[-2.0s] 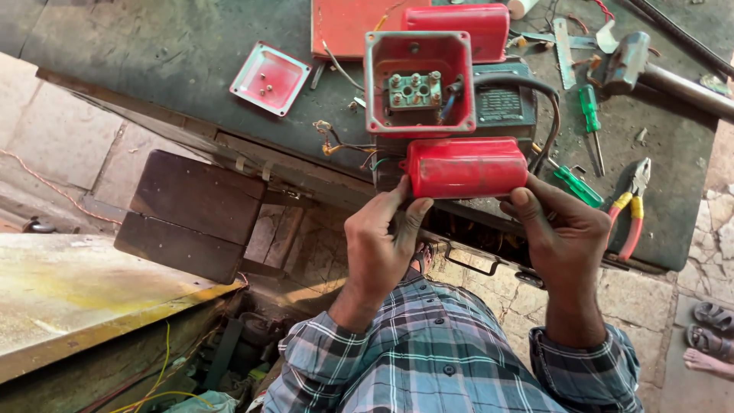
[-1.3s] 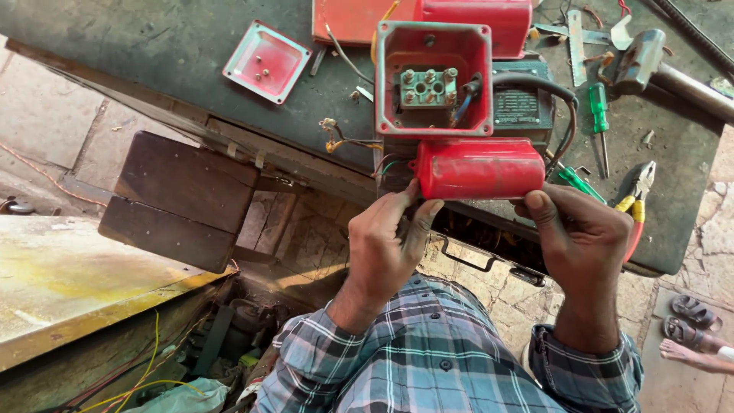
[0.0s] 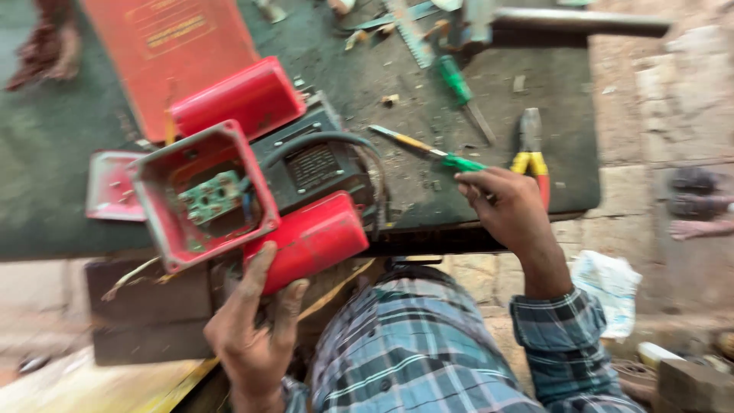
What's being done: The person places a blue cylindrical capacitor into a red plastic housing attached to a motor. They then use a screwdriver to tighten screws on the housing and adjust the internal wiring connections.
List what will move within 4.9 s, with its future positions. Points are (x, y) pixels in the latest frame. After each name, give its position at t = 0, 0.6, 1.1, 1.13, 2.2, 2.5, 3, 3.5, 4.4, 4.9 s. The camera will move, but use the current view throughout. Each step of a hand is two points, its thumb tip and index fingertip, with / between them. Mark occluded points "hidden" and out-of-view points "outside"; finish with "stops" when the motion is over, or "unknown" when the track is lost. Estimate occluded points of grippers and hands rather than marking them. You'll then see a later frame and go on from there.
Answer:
red cylindrical capacitor housing: (307, 242) (308, 241) (308, 241) (308, 241) (309, 242) (309, 243) (311, 245) (315, 258) (321, 267) (324, 272)
small metal screw: hidden hidden (375, 221) (373, 222) hidden hidden hidden (360, 209) stops
left hand: (302, 281)/(267, 247) (311, 273)/(265, 236) (310, 283)/(264, 234) (309, 282)/(265, 234) (299, 281)/(264, 232) (300, 281)/(263, 233) (300, 284)/(262, 237) (296, 284)/(267, 236) (302, 304)/(275, 251) (306, 313)/(280, 259)
right hand: (465, 187)/(460, 176) (433, 183)/(431, 174) (378, 225)/(385, 214) (377, 225)/(383, 214) (366, 235)/(363, 210) (364, 226)/(367, 208) (366, 228)/(367, 210) (366, 223)/(369, 204) (370, 226)/(367, 203) (372, 227)/(369, 206)

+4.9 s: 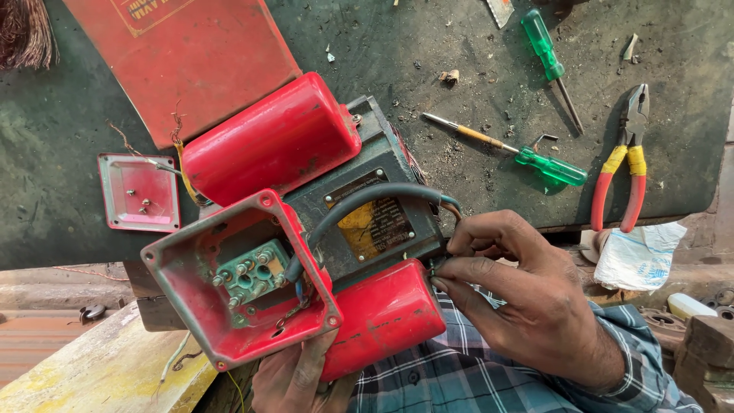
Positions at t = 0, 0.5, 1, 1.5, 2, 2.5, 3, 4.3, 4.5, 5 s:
red cylindrical capacitor housing: (382, 317) (386, 316) (382, 314) (384, 317) (385, 316) (387, 313) (379, 307) (376, 309) (374, 305) (373, 300)
long green-handled screwdriver with yellow-sleeved shaft: (506, 147) (506, 147) (506, 147) (506, 147) (506, 147) (506, 147) (506, 147) (658, 338) (596, 396) outside
left hand: (362, 354)/(335, 315) (367, 352)/(335, 316) (356, 355)/(331, 313) (359, 352)/(332, 320) (359, 354)/(331, 320) (362, 350)/(333, 317) (362, 346)/(326, 307) (367, 341)/(323, 306) (366, 336)/(319, 304) (365, 333)/(318, 297)
right hand: (447, 287)/(445, 266) (448, 287)/(445, 269) (446, 284)/(443, 266) (447, 286)/(440, 266) (441, 284)/(442, 257) (443, 282)/(443, 258) (444, 284)/(448, 260) (695, 384)/(712, 366) outside outside

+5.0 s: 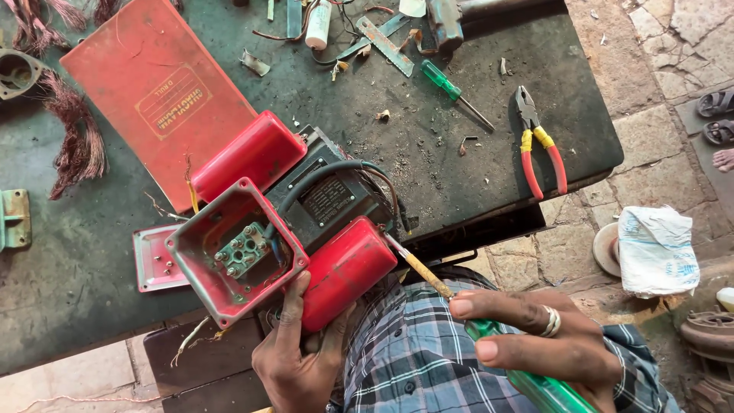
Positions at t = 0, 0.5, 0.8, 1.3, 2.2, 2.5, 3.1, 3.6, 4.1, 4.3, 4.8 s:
long green-handled screwdriver with yellow-sleeved shaft: (461, 307) (453, 314) (450, 314) (440, 316) (452, 305) (451, 308) (453, 311) (450, 309) (446, 308) (450, 311) (438, 310)
right hand: (532, 387)/(495, 345) (484, 383)/(492, 335) (454, 399)/(497, 339) (455, 382)/(464, 358) (516, 402)/(500, 354) (516, 393)/(504, 328) outside/(503, 366) outside/(493, 375) (529, 409)/(480, 340) (498, 412)/(468, 325) (487, 405)/(454, 341)

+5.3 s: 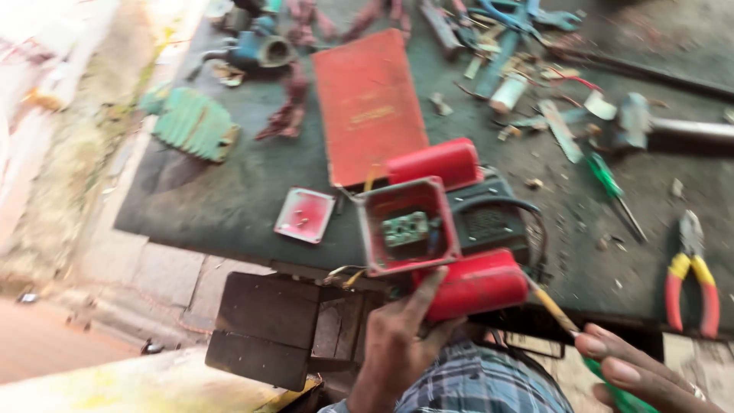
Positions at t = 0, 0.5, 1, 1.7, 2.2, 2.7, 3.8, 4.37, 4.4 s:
long green-handled screwdriver with yellow-sleeved shaft: (579, 338) (594, 353) outside (413, 412) outside outside (437, 369) (426, 346) (425, 345)
left hand: (464, 320)/(442, 264) (449, 324)/(415, 272) (368, 320)/(396, 314) (311, 345)/(374, 317) (366, 365)/(366, 323) (396, 291)/(384, 282) (391, 283)/(378, 277) (387, 287)/(372, 280) (386, 287)/(371, 281)
right hand: (616, 411)/(603, 360) outside/(623, 386) outside/(505, 392) (399, 405)/(383, 370) (383, 394)/(380, 377) (406, 380)/(407, 370) (407, 331)/(408, 319) (412, 312)/(401, 295) (411, 310)/(400, 294)

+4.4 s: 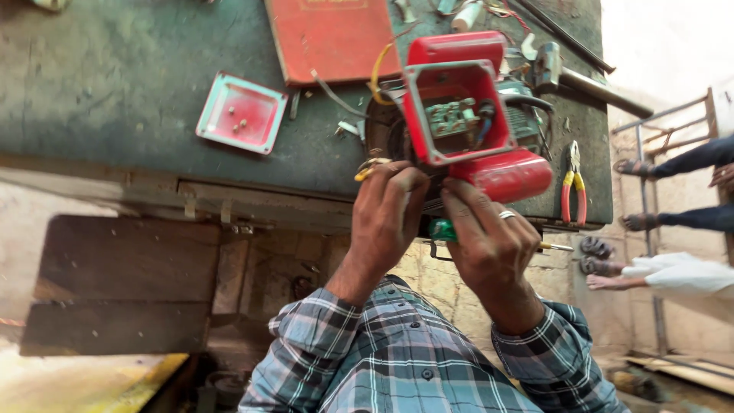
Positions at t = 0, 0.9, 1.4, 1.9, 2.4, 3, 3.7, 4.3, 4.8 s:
long green-handled screwdriver with yellow-sleeved shaft: (479, 236) (449, 227) (453, 224) (461, 230) (468, 227) (467, 232) (537, 272) (552, 258) (535, 254)
left hand: (425, 184)/(419, 174) (420, 192)/(411, 175) (421, 193)/(410, 176) (420, 194)/(410, 177) (430, 197)/(414, 169) (432, 206)/(413, 182) (448, 203)/(443, 184) stops
right hand: (454, 206)/(447, 188) (437, 197)/(441, 187) (440, 197)/(442, 188) (439, 205)/(443, 193) (446, 205)/(446, 195) (445, 207)/(443, 191) (548, 285)/(548, 246) (579, 287)/(650, 292) (506, 285)/(552, 252)

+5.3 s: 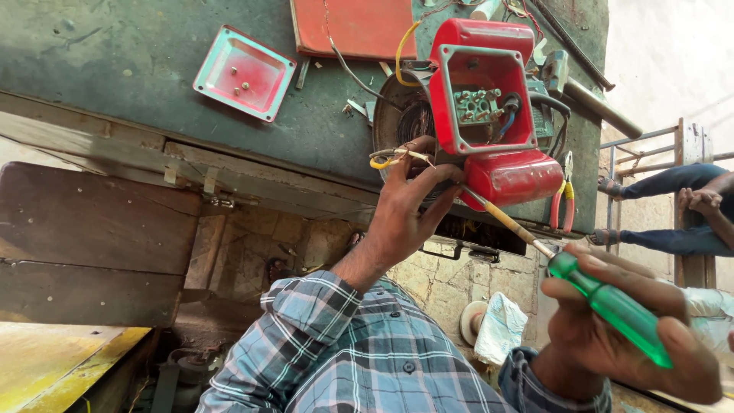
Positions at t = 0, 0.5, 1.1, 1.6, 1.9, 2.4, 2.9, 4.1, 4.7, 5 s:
long green-handled screwdriver with yellow-sleeved shaft: (552, 256) (557, 248) (555, 249) (560, 259) (554, 284) (547, 272) (553, 270) (550, 279) (551, 274) (557, 276)
left hand: (458, 193)/(459, 175) (459, 194)/(460, 174) (456, 229)/(454, 197) (581, 59)/(583, 6) (584, 91)/(590, 16) (580, 85)/(567, 14) (568, 78)/(552, 21) (563, 85)/(546, 37) (556, 89)/(542, 48) (560, 92)/(552, 32)
right hand: (556, 290)/(671, 313) (546, 291)/(641, 300) (559, 292)/(587, 240) (609, 296)/(640, 267) (599, 340)/(625, 328) (563, 297)/(594, 304) (548, 283)/(588, 282) (549, 292)/(576, 296) (543, 279)/(573, 281) (554, 292)/(585, 286)

